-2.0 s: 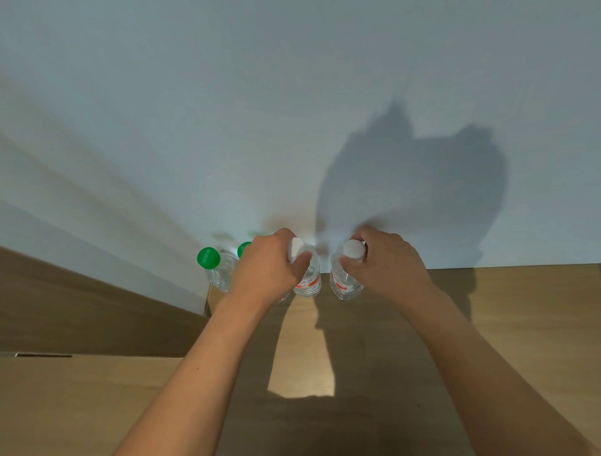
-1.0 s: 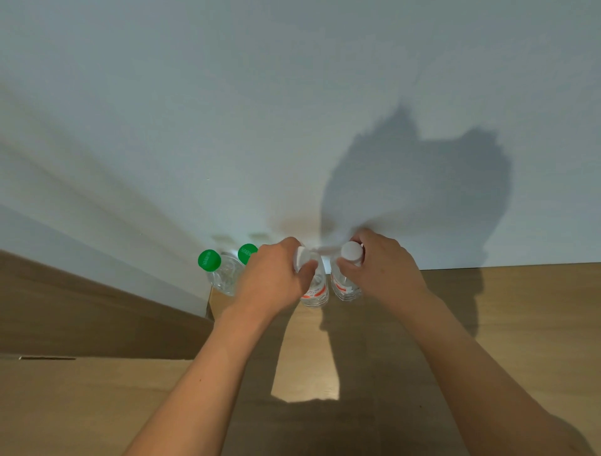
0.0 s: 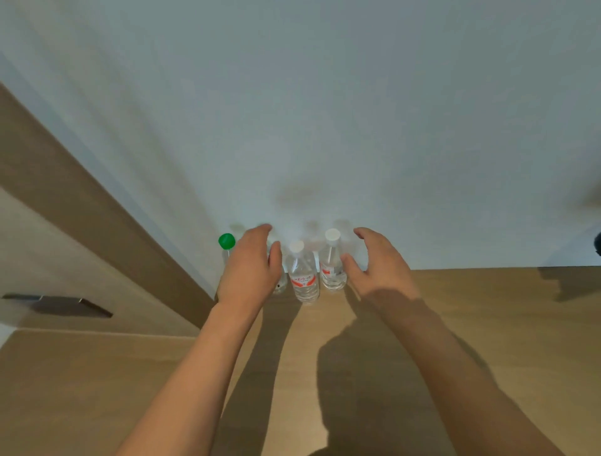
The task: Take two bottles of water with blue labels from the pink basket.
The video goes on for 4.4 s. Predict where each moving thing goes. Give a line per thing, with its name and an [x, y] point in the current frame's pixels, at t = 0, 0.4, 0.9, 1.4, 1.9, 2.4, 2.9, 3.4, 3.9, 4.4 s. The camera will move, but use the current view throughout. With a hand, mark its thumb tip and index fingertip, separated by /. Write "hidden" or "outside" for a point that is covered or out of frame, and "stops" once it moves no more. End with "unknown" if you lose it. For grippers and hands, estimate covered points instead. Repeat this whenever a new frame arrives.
left hand: [275, 242]/[267, 224] [300, 298]/[296, 275] [586, 403]/[589, 366] unknown
right hand: [346, 253]/[357, 228] [369, 306]/[381, 271] outside unknown

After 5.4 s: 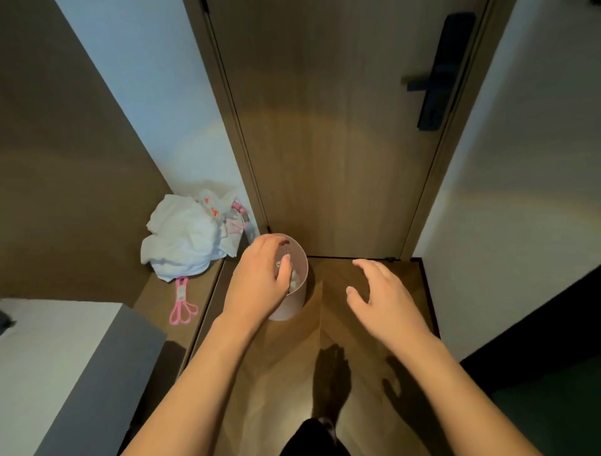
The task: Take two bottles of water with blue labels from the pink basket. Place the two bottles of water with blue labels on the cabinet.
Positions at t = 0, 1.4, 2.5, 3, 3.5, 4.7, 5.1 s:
water bottle with blue label: hidden [256, 250] [268, 284] [242, 229] [212, 193] [151, 380] outside
water bottle with blue label: hidden hidden [280, 283] [255, 223] [234, 183] [149, 335] outside
left hand: [284, 257]/[284, 242] [254, 249]/[251, 253] [267, 282]/[262, 283] [239, 227]/[233, 231] [201, 183]/[194, 191] [109, 396]/[121, 416] outside
right hand: [346, 283]/[352, 254] [273, 235]/[268, 235] [278, 282]/[277, 282] [252, 222]/[248, 220] [225, 176]/[227, 173] [128, 347]/[120, 334] outside

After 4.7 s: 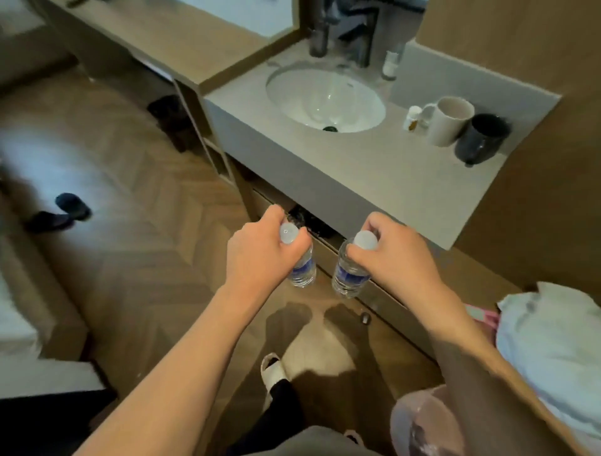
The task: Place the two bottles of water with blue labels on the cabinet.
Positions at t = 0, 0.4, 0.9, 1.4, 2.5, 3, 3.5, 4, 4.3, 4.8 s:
water bottle with blue label: [299, 260] [165, 207] [118, 120] [70, 73] outside outside outside outside outside outside
water bottle with blue label: [353, 268] [229, 208] [178, 138] [137, 101] outside outside outside outside outside outside
left hand: [303, 227]/[281, 232] [157, 170]/[139, 180] [102, 86]/[86, 93] [51, 41]/[38, 47] outside outside outside outside outside outside
right hand: [348, 248]/[366, 242] [198, 174]/[214, 167] [141, 96]/[152, 92] [92, 57]/[102, 52] outside outside outside outside outside outside

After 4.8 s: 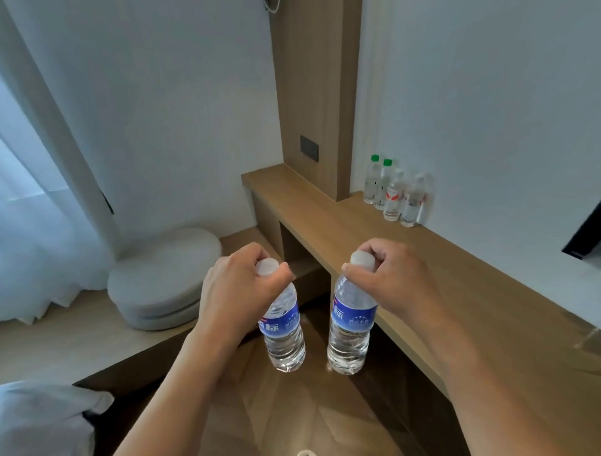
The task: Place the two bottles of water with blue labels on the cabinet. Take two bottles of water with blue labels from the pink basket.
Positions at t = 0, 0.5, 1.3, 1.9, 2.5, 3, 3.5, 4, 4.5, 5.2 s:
water bottle with blue label: [280, 321] [242, 220] [296, 186] [330, 191] [333, 192] [335, 191] [335, 191] hidden hidden hidden
water bottle with blue label: [352, 317] [296, 224] [334, 201] [359, 204] [358, 201] [360, 197] [360, 197] hidden hidden hidden
left hand: [286, 262]/[272, 270] [240, 177]/[232, 179] [299, 154]/[294, 154] [334, 165]/[329, 165] [334, 170]/[332, 169] [357, 174]/[365, 170] [403, 234]/[424, 228] outside unknown
right hand: [342, 267]/[356, 266] [281, 185]/[289, 182] [324, 164]/[330, 165] [353, 176]/[360, 178] [353, 174]/[368, 173] [365, 182]/[384, 180] [397, 272]/[430, 286] outside unknown

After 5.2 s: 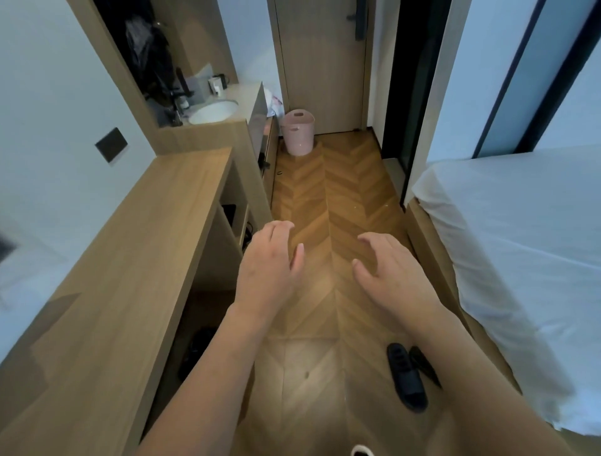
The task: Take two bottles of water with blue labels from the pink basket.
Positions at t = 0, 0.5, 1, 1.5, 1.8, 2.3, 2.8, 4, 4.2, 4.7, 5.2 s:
left hand: [303, 246]/[292, 227] [304, 146]/[299, 137] [313, 107]/[310, 100] [318, 79]/[314, 75] [306, 68]/[304, 66] [310, 54]/[309, 51] [314, 43]/[312, 41] [309, 38]/[307, 38] [301, 42]/[298, 41] [286, 49]/[282, 50] [288, 57]/[284, 59]
right hand: [356, 258]/[358, 233] [337, 154]/[342, 143] [336, 108]/[340, 100] [339, 79]/[341, 74] [326, 66]/[328, 62] [327, 52]/[329, 49] [328, 39]/[329, 38] [319, 35]/[318, 35] [310, 38]/[308, 38] [293, 41]/[290, 41] [290, 50]/[286, 51]

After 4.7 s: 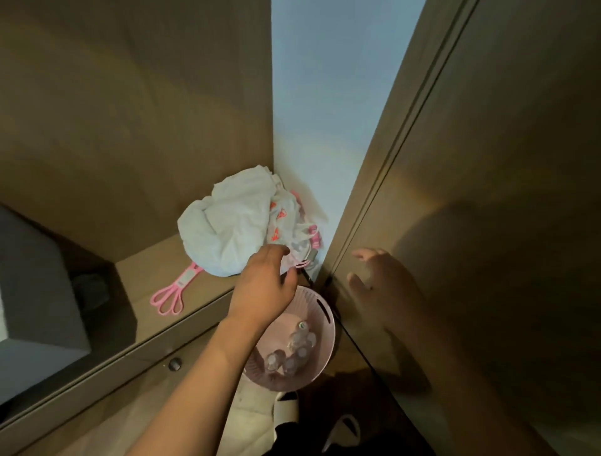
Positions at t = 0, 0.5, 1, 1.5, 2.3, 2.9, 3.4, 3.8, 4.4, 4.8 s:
water bottle with blue label: [273, 362] [273, 362] [273, 362] [275, 362] [278, 362] [272, 344] [269, 314] [279, 332] [229, 365] outside
clear white-capped water bottle: hidden [298, 336] [298, 336] [298, 336] [295, 344] [289, 324] [328, 288] [334, 310] [304, 333] [166, 451]
left hand: [292, 266]/[287, 249] [273, 297]/[262, 281] [289, 318]/[277, 308] [289, 326]/[284, 317] [280, 356]/[273, 347] [271, 340]/[260, 330] [255, 294]/[244, 293] [266, 297]/[248, 297] [216, 323]/[197, 328] outside
right hand: [349, 269]/[350, 248] [324, 268]/[319, 250] [322, 289]/[316, 278] [300, 337]/[296, 326] [294, 339]/[292, 331] [285, 321]/[284, 315] [315, 279]/[323, 262] [317, 294]/[330, 277] [284, 315]/[294, 294] [137, 428]/[148, 395]

